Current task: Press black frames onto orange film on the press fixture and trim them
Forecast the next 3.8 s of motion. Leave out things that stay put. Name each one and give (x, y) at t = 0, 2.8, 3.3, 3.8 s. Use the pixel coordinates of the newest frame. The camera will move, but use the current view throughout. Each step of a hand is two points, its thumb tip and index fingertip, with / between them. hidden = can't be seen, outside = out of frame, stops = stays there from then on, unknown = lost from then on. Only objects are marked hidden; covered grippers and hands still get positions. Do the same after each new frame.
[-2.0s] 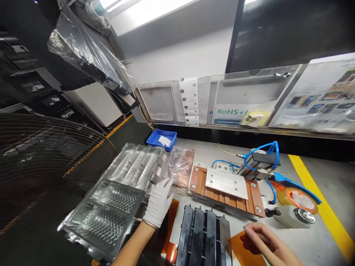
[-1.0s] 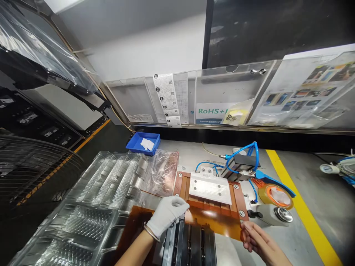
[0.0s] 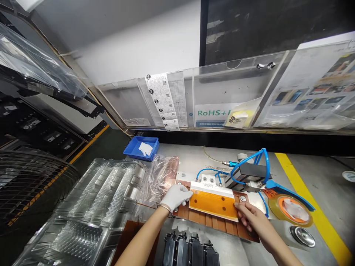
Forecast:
black plastic frame: (170, 250) (212, 221) (211, 200) (210, 196)
left hand: (192, 193)/(188, 197) (214, 243)/(204, 231) (210, 231)/(207, 221) (216, 227)/(221, 215)

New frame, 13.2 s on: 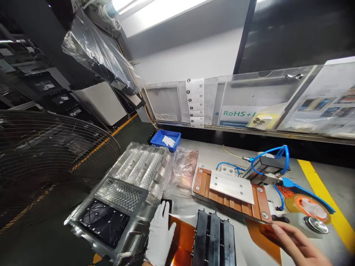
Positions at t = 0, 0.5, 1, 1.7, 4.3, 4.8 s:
orange film sheet: hidden (244, 259) (239, 212) (234, 185) (233, 187) hidden
black plastic frame: (200, 239) (200, 239) (200, 239) (200, 239) (229, 210) (230, 191)
left hand: (172, 223)/(169, 205) (222, 236)/(221, 246) (213, 193)/(209, 199) (213, 177)/(208, 179) (231, 211)/(221, 202) (227, 200)/(228, 196)

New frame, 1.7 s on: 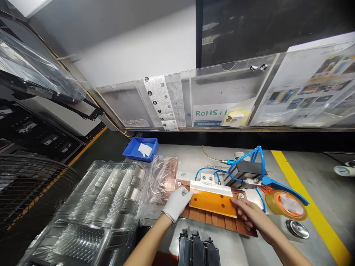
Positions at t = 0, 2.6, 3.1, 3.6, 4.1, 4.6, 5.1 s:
black plastic frame: (184, 250) (213, 234) (212, 208) (213, 205) (214, 202) (212, 200) (214, 259)
left hand: (191, 193)/(186, 198) (212, 243)/(202, 226) (207, 226)/(208, 219) (220, 228)/(218, 210) (208, 217)/(198, 193) (192, 196)/(191, 200) (169, 235)/(175, 225)

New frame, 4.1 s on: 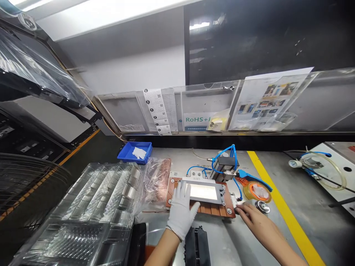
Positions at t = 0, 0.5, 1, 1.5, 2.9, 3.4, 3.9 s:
black plastic frame: (202, 192) (201, 192) (202, 237) (207, 251) (190, 262) (186, 263) outside
left hand: (197, 203)/(189, 185) (184, 189)/(183, 193) (165, 220)/(169, 214) (176, 241)/(178, 233) (168, 252)/(171, 255) (201, 265)/(205, 261) (160, 265)/outside
right hand: (237, 209)/(235, 209) (223, 193)/(220, 198) unknown

